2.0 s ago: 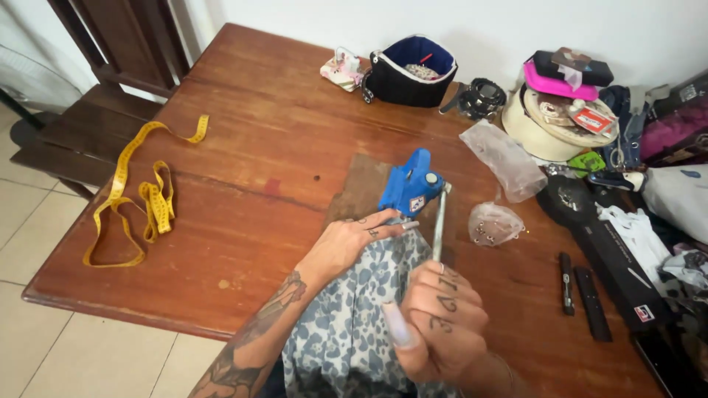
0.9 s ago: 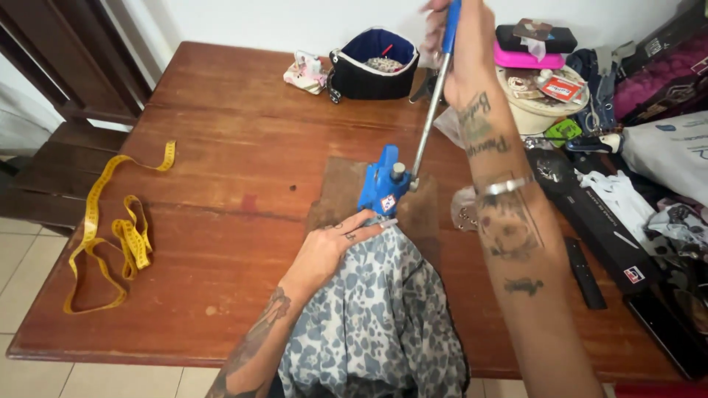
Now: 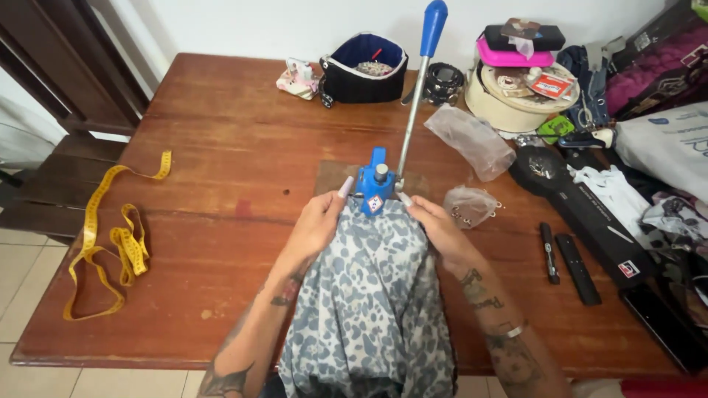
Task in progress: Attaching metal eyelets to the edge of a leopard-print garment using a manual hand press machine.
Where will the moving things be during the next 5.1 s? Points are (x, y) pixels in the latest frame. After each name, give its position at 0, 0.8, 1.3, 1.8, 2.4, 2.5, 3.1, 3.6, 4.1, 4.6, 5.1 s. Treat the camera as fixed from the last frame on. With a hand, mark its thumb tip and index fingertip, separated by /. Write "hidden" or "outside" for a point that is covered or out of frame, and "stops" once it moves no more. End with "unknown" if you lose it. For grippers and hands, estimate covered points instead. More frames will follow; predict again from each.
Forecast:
grey leopard-print garment: (367, 298) (361, 351) (363, 349) (364, 351) (363, 348) (362, 346) (361, 348) (358, 339) (381, 315) (372, 326) (377, 315)
small brass press die: hidden (385, 218) (393, 226) (401, 233) (406, 226) (396, 218) (369, 220) stops
left hand: (343, 198)/(343, 216) (323, 311)/(326, 310) (322, 307)/(323, 320) (324, 307)/(319, 322) (323, 307)/(327, 315) (322, 307)/(327, 314) (319, 303)/(326, 306) (332, 269)/(347, 273) (307, 242)/(318, 251) (337, 286)/(319, 300) (329, 273)/(314, 292)
right hand: (403, 208)/(398, 212) (408, 308)/(411, 304) (381, 220)/(387, 198) (405, 220)/(414, 219) (405, 226)/(409, 223) (395, 222)/(397, 212) (366, 226)/(370, 212) (402, 289)/(410, 304) (495, 244)/(477, 236) (433, 251)/(433, 248) (482, 210)/(479, 204)

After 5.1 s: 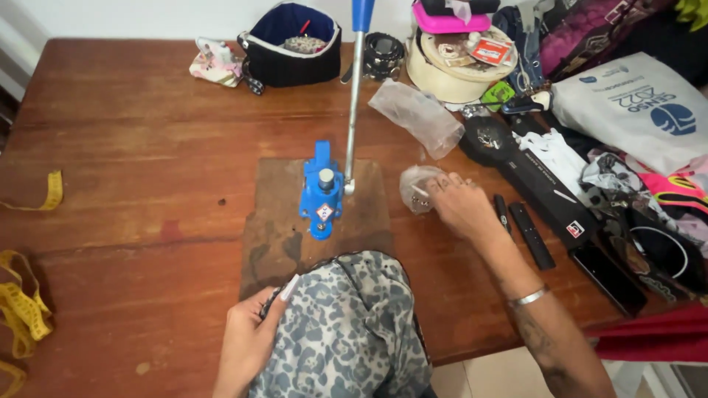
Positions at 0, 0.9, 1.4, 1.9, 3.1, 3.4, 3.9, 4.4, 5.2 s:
grey leopard-print garment: (343, 329) (344, 342) (344, 329) (342, 337) (328, 347) (318, 362) (327, 333) (323, 326) (322, 326)
small metal eyelet: hidden (481, 318) (481, 318) (462, 309) (321, 228) (321, 232) (321, 232) hidden hidden
left hand: (282, 294)/(268, 320) (282, 299)/(286, 314) (276, 300)/(276, 316) (280, 301)/(290, 304) (281, 297)/(283, 315) (282, 290)/(280, 311) (300, 244)/(297, 256) (295, 223)/(286, 238) (296, 226)/(290, 243)
right hand: (436, 195)/(432, 189) (466, 206)/(468, 196) (500, 294)/(509, 298) (463, 310)/(467, 306) (317, 233)/(316, 223) (345, 267)/(338, 254) (348, 232)/(342, 240) (335, 219)/(335, 224) (329, 220)/(335, 225)

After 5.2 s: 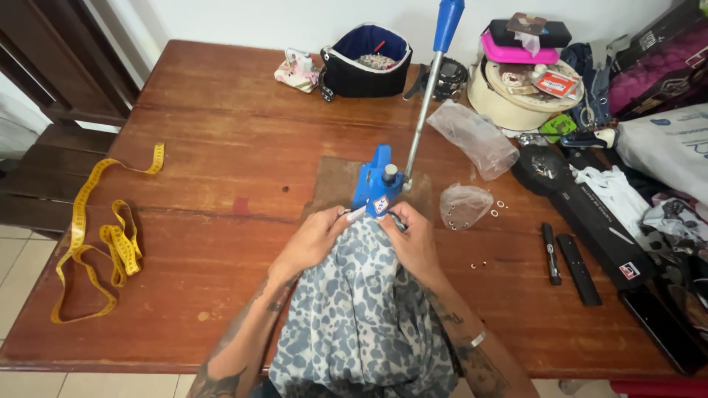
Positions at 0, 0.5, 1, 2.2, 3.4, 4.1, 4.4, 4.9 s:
grey leopard-print garment: (361, 307) (362, 310) (363, 316) (359, 311) (343, 290) (359, 300) (362, 316) (363, 310)
left hand: (352, 213)/(343, 228) (350, 217)/(345, 231) (352, 217)/(348, 229) (475, 4)/outside (385, 300)/(341, 309) (419, 369)/(391, 360) outside/(485, 82) (394, 57)/(398, 50)
right hand: (381, 213)/(386, 219) (396, 222)/(394, 214) (384, 239)/(369, 227) (374, 236)/(364, 225) (374, 243)/(362, 229) (381, 250)/(367, 235) (373, 242)/(364, 226) (398, 249)/(388, 232)

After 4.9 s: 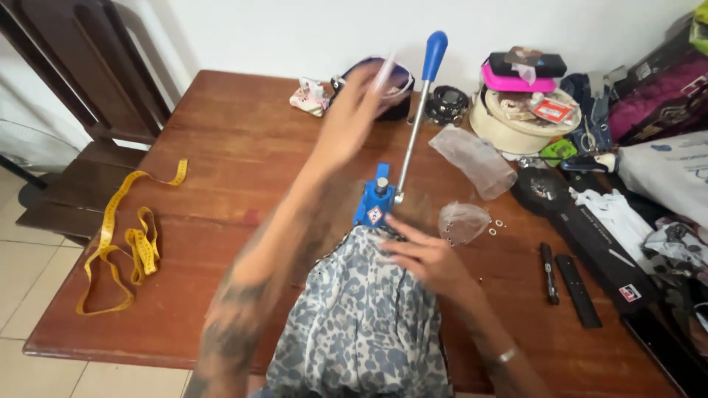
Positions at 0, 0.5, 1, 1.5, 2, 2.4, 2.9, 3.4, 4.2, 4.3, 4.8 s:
grey leopard-print garment: (360, 315) (359, 318) (359, 321) (342, 334) (352, 335) (358, 328) (363, 326) (356, 330) (351, 329) (346, 329) (356, 331)
small metal eyelet: (467, 280) (467, 280) (467, 280) (467, 280) (467, 280) (458, 272) (446, 262) (434, 252) (372, 234) stops
left hand: (382, 84)/(390, 78) (348, 244)/(348, 248) (337, 236)/(334, 232) (339, 252)/(340, 252) (347, 262)/(346, 250) (344, 266)/(343, 252) (343, 258)/(341, 250) (338, 261)/(336, 250) (340, 259)/(340, 246) (343, 259)/(346, 244) (358, 253)/(364, 237)
right hand: (394, 258)/(384, 241) (399, 233)/(395, 236) (398, 235)/(394, 234) (368, 252)/(360, 250) (388, 255)/(387, 258) (470, 253)/(471, 248) (468, 277)/(484, 280) (440, 253)/(438, 248) (387, 242)/(386, 227) (395, 248)/(391, 236) (390, 256)/(385, 265)

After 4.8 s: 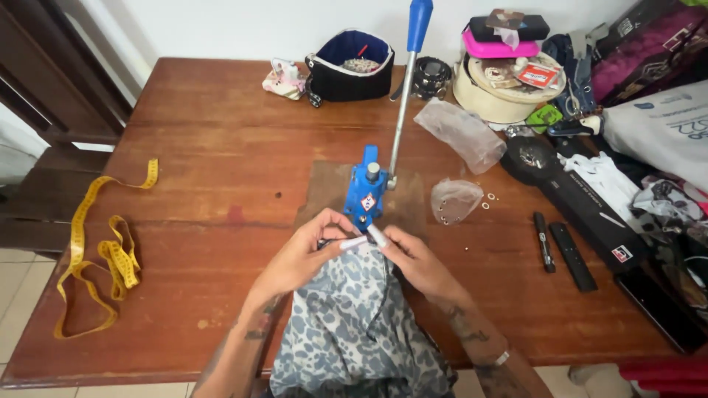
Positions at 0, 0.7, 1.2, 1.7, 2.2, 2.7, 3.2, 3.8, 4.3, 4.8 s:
grey leopard-print garment: (354, 321) (351, 317) (349, 311) (351, 305) (351, 304) (353, 310) (350, 310) (353, 314) (335, 323) (333, 316)
left hand: (349, 241)/(354, 224) (338, 235)/(339, 235) (331, 213)/(332, 209) (333, 209)/(333, 207) (335, 217)/(330, 209) (338, 241)/(356, 228) (334, 243)/(361, 230) (322, 249)/(360, 230) (327, 248)/(357, 230) (330, 248)/(357, 231)
right hand: (382, 239)/(378, 249) (374, 231)/(367, 238) (372, 213)/(369, 223) (371, 209)/(372, 224) (369, 212)/(375, 226) (369, 213)/(367, 223) (372, 211)/(365, 216) outside (339, 345)/(353, 336) (328, 384)/(348, 369)

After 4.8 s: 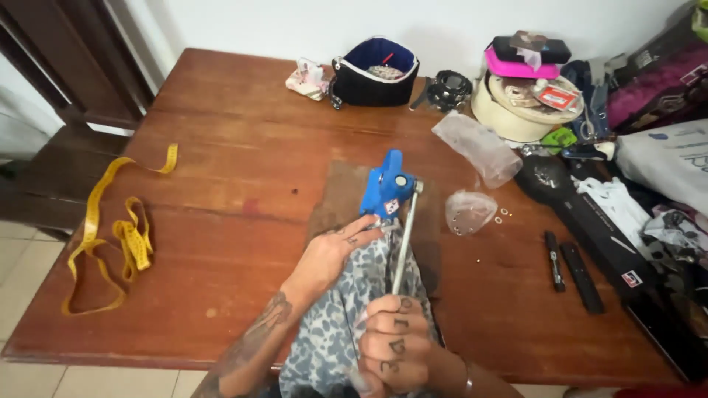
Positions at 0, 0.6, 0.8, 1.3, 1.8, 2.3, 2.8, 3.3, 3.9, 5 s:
grey leopard-print garment: (348, 310) (369, 312) (371, 310) (373, 303) (368, 299) (369, 297) (376, 325) (367, 343) (365, 328) (398, 216)
left hand: (352, 242)/(381, 228) (344, 243)/(383, 229) (344, 240)/(384, 229) (343, 241)/(385, 227) (345, 212)/(341, 197) (346, 206)/(346, 215) (334, 250)/(337, 252) (329, 271)/(329, 274) (362, 265)/(351, 270) (339, 129)/(332, 109)
right hand: (362, 370)/(376, 359) (463, 74)/(445, 161) outside (483, 43)/(481, 23) (403, 214)/(395, 218) (410, 212)/(403, 221) (447, 255)/(439, 264) (430, 305)/(443, 303) (386, 278)/(396, 278) (488, 107)/(490, 82)

